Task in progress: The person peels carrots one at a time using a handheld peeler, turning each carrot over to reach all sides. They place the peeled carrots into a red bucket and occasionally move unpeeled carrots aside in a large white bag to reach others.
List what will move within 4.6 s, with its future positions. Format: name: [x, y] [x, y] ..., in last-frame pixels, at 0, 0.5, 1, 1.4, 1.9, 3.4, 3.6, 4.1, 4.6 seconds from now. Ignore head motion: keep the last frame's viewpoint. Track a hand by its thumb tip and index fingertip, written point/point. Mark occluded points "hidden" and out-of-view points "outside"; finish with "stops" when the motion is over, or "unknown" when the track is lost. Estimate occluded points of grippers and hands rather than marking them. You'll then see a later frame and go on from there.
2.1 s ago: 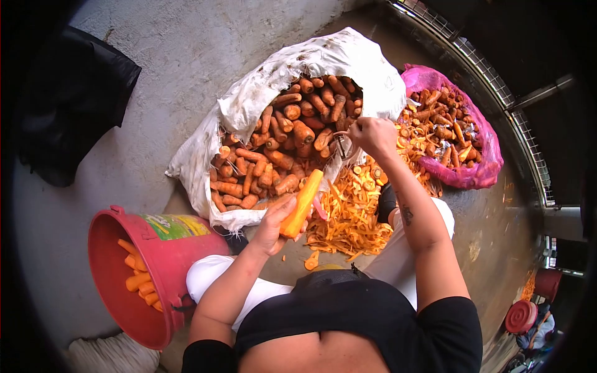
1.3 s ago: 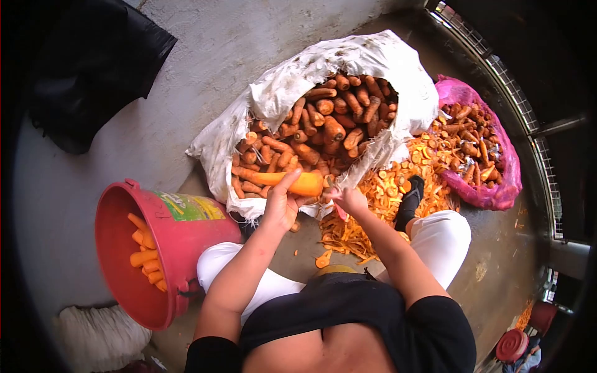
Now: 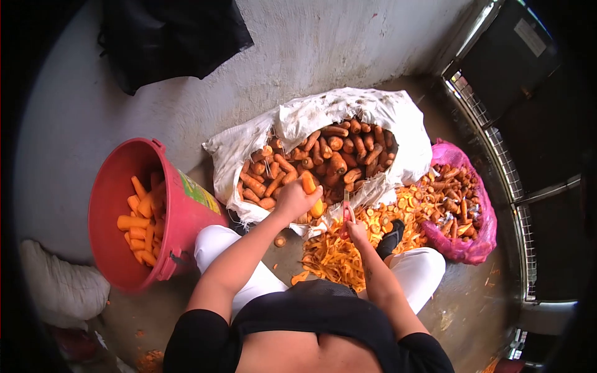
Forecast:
peeled tapered carrot: [312, 194] [308, 219] [314, 232] [320, 237] [332, 248] [346, 253] [340, 247] [337, 257] [343, 255]
metal Y-shaped peeler: [347, 214] [362, 225] [371, 224] [370, 215] [362, 242] [381, 226] [377, 232] [352, 266] [383, 226]
red-handled knife: [347, 209] [363, 216] [367, 233] [373, 251] hidden [383, 254] [388, 263] [400, 251] [388, 257]
left hand: [320, 189]/[310, 189] [309, 183]/[317, 211] [324, 207]/[329, 221] [323, 216]/[338, 224] [338, 231]/[342, 240] [350, 241]/[356, 247] [343, 233]/[352, 239] [345, 235]/[353, 243] [348, 242]/[352, 248]
right hand: [348, 222]/[344, 224] [360, 229]/[357, 234] [370, 225]/[376, 227] [376, 222]/[366, 222] [369, 237]/[367, 244] [395, 219]/[391, 230] [391, 225]/[385, 232] [365, 246]/[365, 251] [398, 220]/[391, 228]

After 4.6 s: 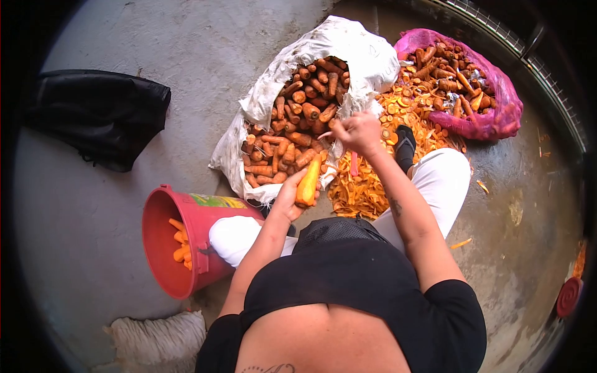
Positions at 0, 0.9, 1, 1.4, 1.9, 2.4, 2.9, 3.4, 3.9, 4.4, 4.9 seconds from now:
peeled tapered carrot: [308, 183] [314, 184] [313, 183] [309, 187] [310, 188] [307, 188] [312, 183] [298, 176] [280, 157] [285, 158] [281, 149]
metal Y-shaped peeler: [327, 137] [326, 146] [336, 134] [315, 183] [315, 180] [309, 188] [347, 133] [345, 157] [338, 163] [342, 151] [313, 146]
red-handled knife: [354, 162] [355, 165] [355, 162] [355, 159] [355, 154] [355, 150] [355, 162] [355, 149] [355, 151] [344, 152] [321, 155]
left hand: [303, 168]/[316, 172] [310, 170]/[320, 172] [309, 172]/[319, 174] [302, 170]/[313, 167] [302, 166]/[315, 165] [300, 169]/[313, 169] [304, 173]/[319, 175] [292, 164]/[299, 164] [271, 147]/[278, 149] [274, 154]/[278, 151] [256, 152]/[280, 134]
right hand: [336, 123]/[341, 134] [332, 131]/[341, 143] [343, 120]/[352, 132] [312, 155]/[324, 164] [312, 156]/[326, 165] [310, 162]/[322, 170] [354, 120]/[367, 132] [353, 161]/[355, 163] [350, 160]/[351, 159] [347, 154]/[348, 147] [298, 119]/[291, 127]

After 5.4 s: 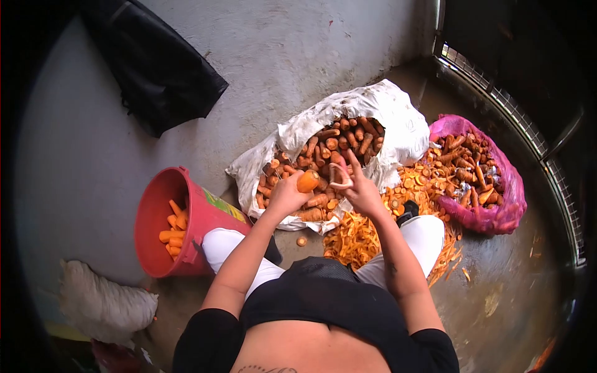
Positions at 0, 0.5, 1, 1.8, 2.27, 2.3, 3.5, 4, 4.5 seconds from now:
peeled tapered carrot: [307, 182] [306, 179] [305, 181] [306, 178] [303, 181] [303, 182] [296, 190] [282, 197] [293, 194]
metal Y-shaped peeler: [340, 177] [333, 200] [330, 200] [330, 199] [327, 201] [327, 200] [360, 198] [361, 184] [356, 174]
red-handled knife: [343, 169] [326, 189] [321, 187] [321, 186] [318, 188] [318, 189] [361, 214] [351, 197] [348, 194]
left hand: [313, 193]/[307, 178] [300, 186]/[295, 178] [295, 188]/[294, 181] [294, 183]/[294, 177] [295, 190]/[293, 181] [295, 190]/[292, 181] [310, 207]/[304, 200] [270, 167]/[290, 193] [294, 182]/[294, 173]
right hand: [339, 187]/[350, 154] [327, 199]/[326, 193] [324, 200]/[325, 205] [324, 197]/[332, 215] [321, 197]/[329, 213] [321, 196]/[328, 213] [354, 191]/[350, 204] [351, 180]/[362, 180] [349, 169]/[344, 180]

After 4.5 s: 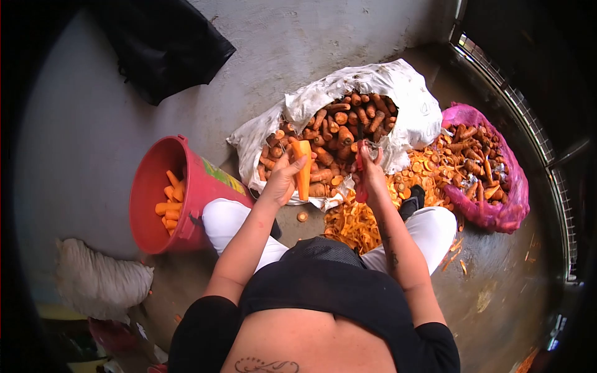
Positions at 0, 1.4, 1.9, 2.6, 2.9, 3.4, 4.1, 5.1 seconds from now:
metal Y-shaped peeler: [371, 153] [373, 123] [354, 129] [360, 105] [358, 101] [343, 128] [320, 134] [317, 134]
red-handled knife: [361, 173] [366, 127] [359, 128] [356, 115] [355, 107] [332, 119] [307, 118] [305, 117]
large thick carrot: hidden hidden hidden [358, 115] [336, 114] [307, 136] [299, 127] [298, 128]
left hand: [305, 156]/[305, 146] [278, 167]/[276, 159] [280, 151]/[277, 142] [277, 151]/[275, 143] [297, 138]/[287, 110] [306, 147]/[304, 134] [288, 136]/[288, 129] [289, 136]/[287, 129]
right hand: [365, 147]/[358, 158] [363, 124]/[367, 132] [360, 127]/[366, 128] [355, 111]/[368, 116] [351, 107]/[354, 111] [337, 124]/[337, 139] [314, 130]/[323, 149] [311, 128]/[319, 151]

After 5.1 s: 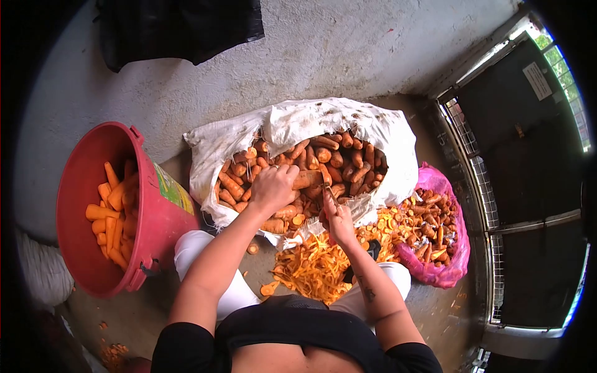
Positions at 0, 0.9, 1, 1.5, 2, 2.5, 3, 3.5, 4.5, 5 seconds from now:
metal Y-shaped peeler: [329, 202] [332, 201] [332, 202] [338, 217] [330, 233] [332, 225] [289, 223] [319, 186] [345, 218] [328, 267]
red-handled knife: [326, 181] [327, 191] [327, 192] [337, 215] [318, 213] [301, 211] [284, 209] [284, 192] stops
large thick carrot: [303, 180] [307, 185] [308, 187] [306, 176] [310, 172] [281, 184] [237, 162] [241, 160] [301, 212] [316, 262]
left hand: [287, 186]/[290, 177] [295, 194]/[295, 180] [298, 196]/[295, 185] [314, 193]/[309, 185] [317, 184]/[312, 173] [279, 165]/[287, 173] [224, 147]/[240, 151] [230, 144]/[246, 149] [298, 194]/[311, 203] [317, 243]/[328, 246]
right hand: [328, 195]/[324, 220] [330, 195]/[327, 222] [330, 196]/[328, 223] [334, 216]/[335, 236] [328, 237]/[343, 240] [336, 232]/[345, 234] [293, 232]/[301, 232] [329, 186]/[324, 191] [361, 197]/[358, 216] [340, 244]/[347, 248]

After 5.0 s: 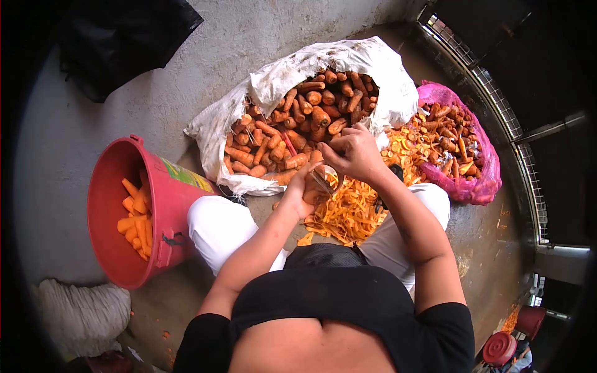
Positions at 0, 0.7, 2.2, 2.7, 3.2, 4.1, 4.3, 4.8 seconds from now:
metal Y-shaped peeler: [322, 178] [319, 186] [355, 145] [343, 182] [338, 196] [350, 154] [336, 192] [335, 197]
large thick carrot: [317, 183] [318, 174] [336, 186] [326, 177] [334, 179] stops
left hand: [312, 163]/[325, 164] [312, 155]/[325, 159] [330, 172]/[345, 183] [320, 158]/[335, 166] [329, 162]/[342, 168] [318, 159]/[336, 164] [322, 160]/[338, 170] [324, 161]/[344, 174]
right hand: [324, 149]/[335, 154] [323, 157]/[340, 165] [360, 128]/[367, 134] [350, 152]/[357, 163] [343, 168]/[358, 176] [364, 137]/[366, 150] [345, 167]/[357, 176] [342, 171]/[355, 179]

